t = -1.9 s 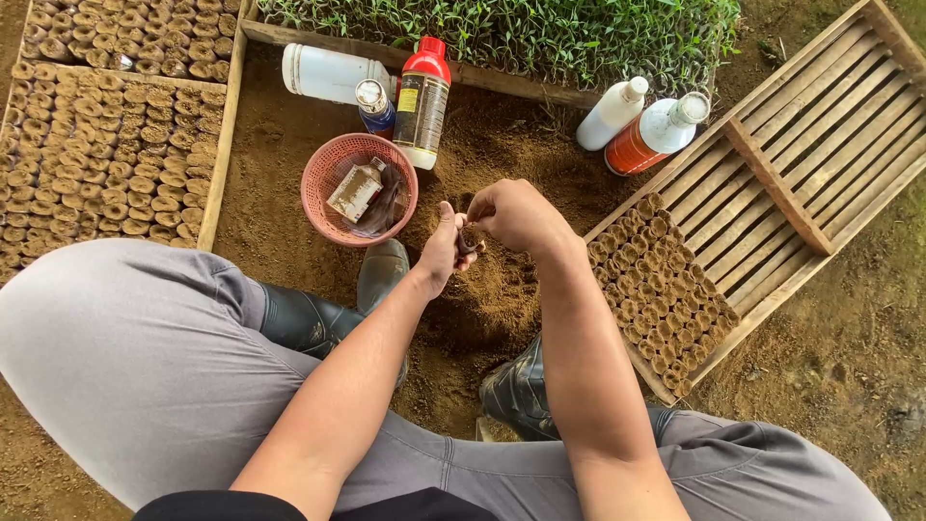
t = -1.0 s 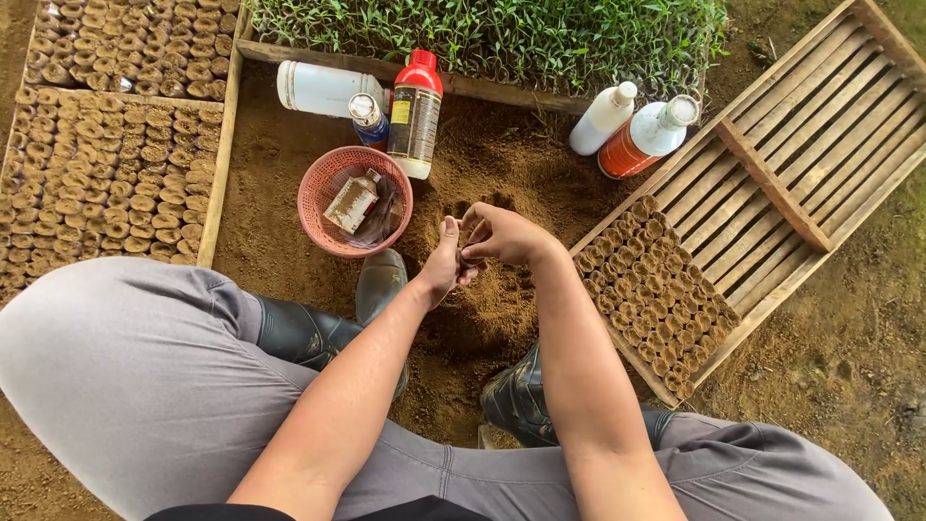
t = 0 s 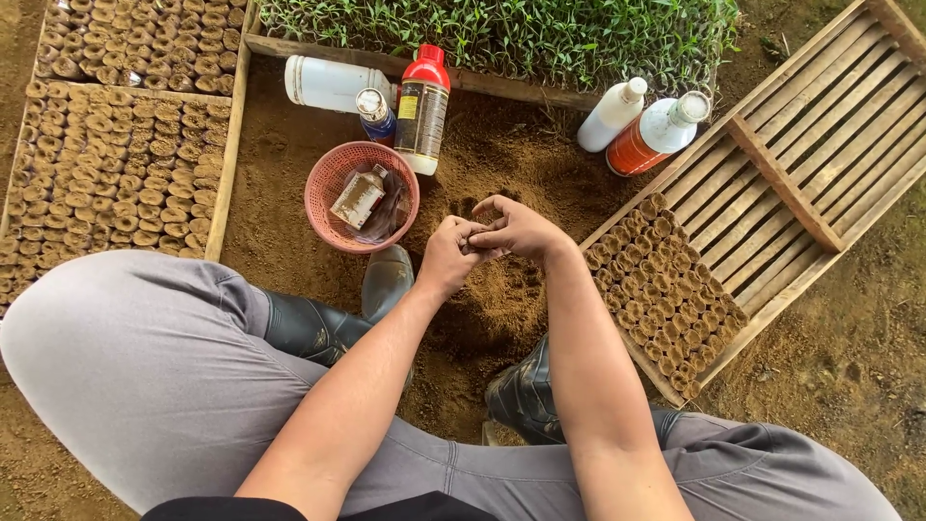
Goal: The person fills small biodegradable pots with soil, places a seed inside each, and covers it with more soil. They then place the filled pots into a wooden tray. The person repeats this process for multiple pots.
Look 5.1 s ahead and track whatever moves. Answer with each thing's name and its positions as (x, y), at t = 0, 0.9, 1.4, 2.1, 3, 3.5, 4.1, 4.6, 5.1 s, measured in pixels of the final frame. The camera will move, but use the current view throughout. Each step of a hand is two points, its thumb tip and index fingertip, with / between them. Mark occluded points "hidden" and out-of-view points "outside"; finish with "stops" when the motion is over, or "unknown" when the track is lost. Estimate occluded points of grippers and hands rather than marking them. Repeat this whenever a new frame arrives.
left hand: (493, 254)/(492, 229) (489, 248)/(486, 230) (481, 237)/(476, 220) (465, 227)/(476, 216) (482, 247)/(481, 220) (486, 252)/(489, 229) (490, 246)/(489, 224) (484, 238)/(488, 226) (484, 256)/(489, 230)
right hand: (470, 245)/(472, 213) (473, 235)/(474, 210) (495, 215)/(491, 216) (487, 274)/(478, 270) (486, 219)/(494, 238) (483, 233)/(469, 241) (487, 230)/(470, 234) (472, 228)/(481, 218) (476, 236)/(483, 221)

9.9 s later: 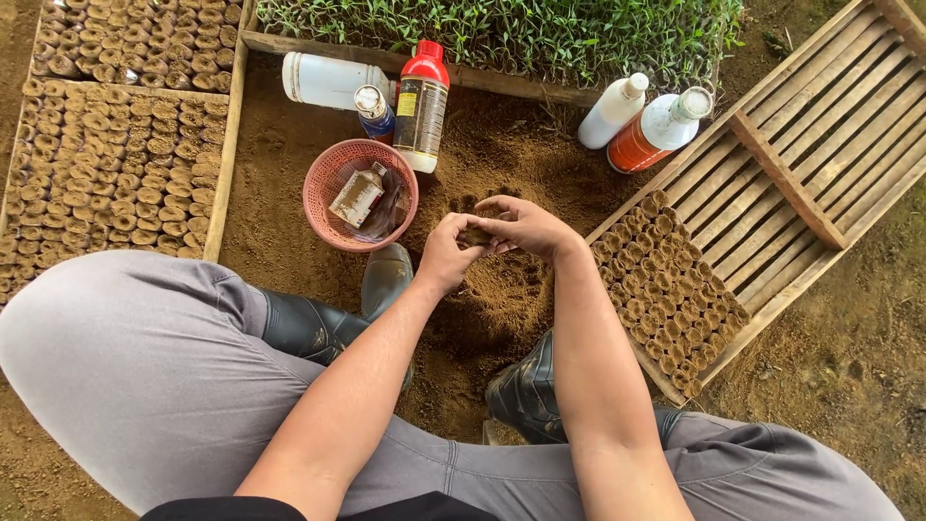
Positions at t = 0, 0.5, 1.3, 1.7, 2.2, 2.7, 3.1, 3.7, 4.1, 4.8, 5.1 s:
small soil-filled seedling pot: (475, 234) (471, 236) (470, 235) (470, 233) (490, 229) (488, 226) (475, 234) (472, 230) (474, 232) (475, 232) (553, 205)
left hand: (486, 249)/(486, 223) (489, 249)/(488, 223) (491, 246)/(488, 222) (488, 241)/(482, 221) (471, 221)/(473, 223) (456, 240)/(465, 207) (483, 248)/(488, 221) (488, 243)/(486, 218) (490, 241)/(487, 221) (490, 243)/(485, 222) (521, 245)/(507, 219)
right hand: (476, 224)/(477, 209) (467, 239)/(470, 208) (472, 232)/(473, 205) (473, 226)/(472, 202) (482, 232)/(480, 204) (482, 231)/(480, 203) (475, 231)/(474, 202) (468, 225)/(469, 200) (469, 229)/(472, 202) (483, 237)/(477, 208) (543, 224)/(534, 191)

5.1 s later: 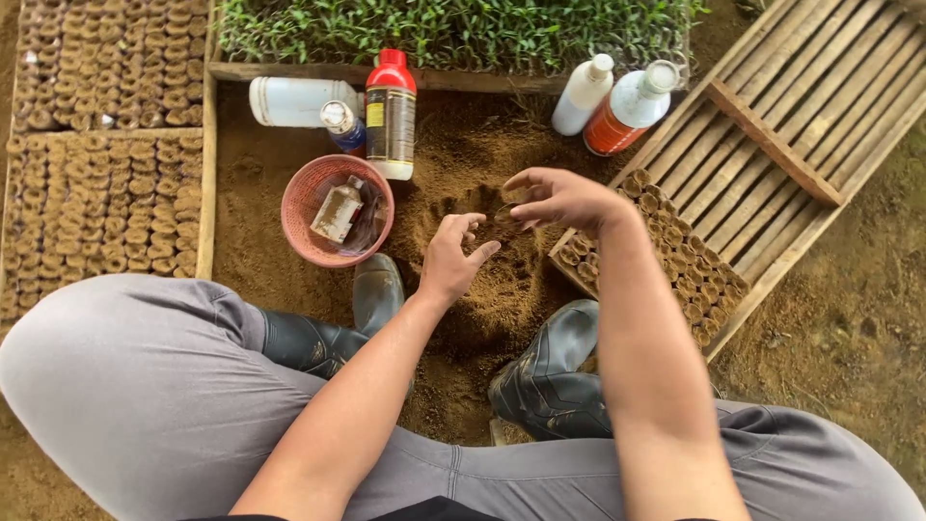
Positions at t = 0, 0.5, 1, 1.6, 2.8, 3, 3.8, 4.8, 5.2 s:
small soil-filled seedling pot: (521, 200) (724, 230) (754, 323) (737, 342) (713, 337) (712, 337) hidden hidden hidden
left hand: (498, 243)/(483, 219) (624, 282)/(637, 262) (670, 360)/(691, 345) (681, 372)/(706, 346) (674, 373)/(698, 343) (684, 373)/(706, 342) (522, 207)/(524, 211) (371, 226)/(373, 216) (369, 207)/(364, 210)
right hand: (512, 220)/(503, 188) (739, 235)/(708, 206) (765, 333)/(752, 304) (747, 355)/(745, 306) (719, 355)/(736, 350) (719, 356)/(732, 356) (616, 188)/(593, 184) (416, 248)/(412, 244) (417, 243)/(411, 241)

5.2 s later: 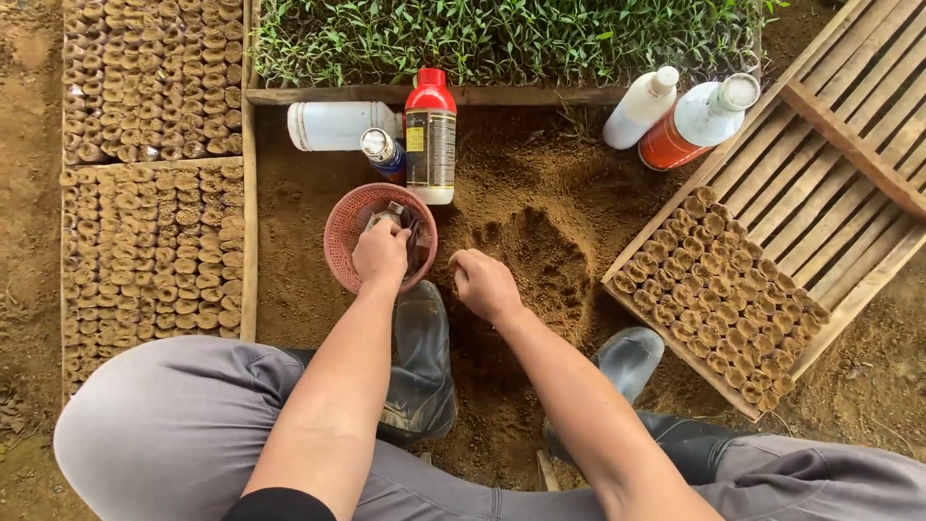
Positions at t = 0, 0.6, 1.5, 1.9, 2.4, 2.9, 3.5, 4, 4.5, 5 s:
small thin plastic seedling pot sleeve: (401, 226) (431, 244) (498, 271) (489, 276) (488, 278) (482, 282) (485, 280) (485, 272) (490, 272) (493, 274)
left hand: (407, 232)/(402, 235) (416, 246)/(418, 247) (494, 282)/(489, 258) (485, 280)/(478, 280) (482, 278)/(479, 278) (479, 275)/(474, 278) (481, 281)/(477, 277) (476, 274)/(477, 275) (483, 284)/(490, 265) (486, 302)/(492, 291)
right hand: (457, 271)/(451, 268) (441, 253)/(451, 235) (501, 283)/(505, 276) (488, 285)/(495, 279) (491, 287)/(498, 280) (485, 295)/(487, 279) (485, 291)/(486, 274) (495, 287)/(485, 270) (491, 321)/(491, 302) (512, 283)/(484, 271)

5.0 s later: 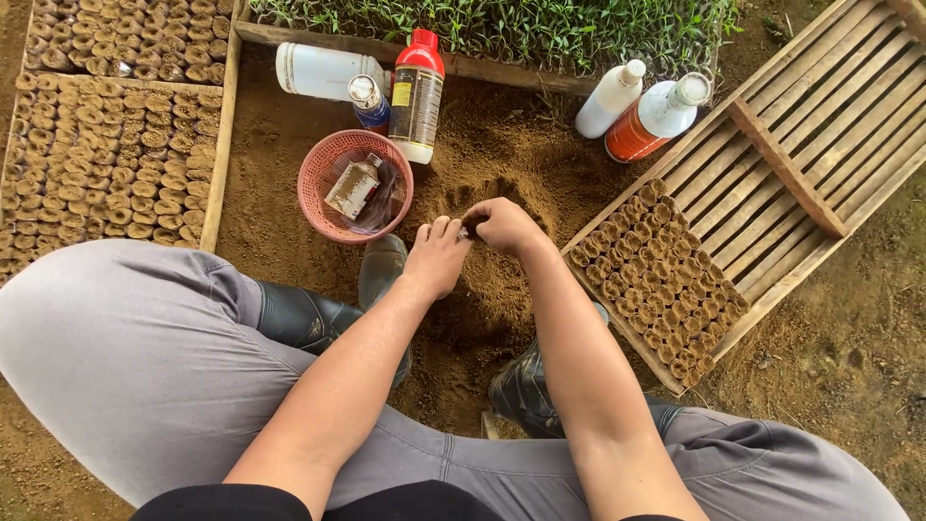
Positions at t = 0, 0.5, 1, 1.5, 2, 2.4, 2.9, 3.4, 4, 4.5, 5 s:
small thin plastic seedling pot sleeve: (464, 233) (460, 243) (461, 244) (461, 235) (453, 241) (456, 234) (483, 239) (449, 224) (474, 228) (478, 244) (460, 278)
left hand: (455, 258)/(462, 249) (447, 260)/(462, 246) (449, 262)/(459, 250) (451, 260)/(464, 245) (441, 262)/(456, 244) (446, 258)/(459, 244) (472, 264)/(489, 246) (415, 190)/(463, 197) (438, 188)/(489, 214) (443, 206)/(493, 231) (412, 239)/(473, 255)
right hand: (483, 237)/(457, 225) (463, 272)/(473, 251) (491, 251)/(466, 247) (471, 230)/(455, 224) (470, 273)/(461, 263) (463, 228)/(450, 222) (485, 238)/(474, 228) (448, 220)/(442, 208) (469, 236)/(478, 218) (470, 258)/(477, 236) (451, 240)/(452, 221)

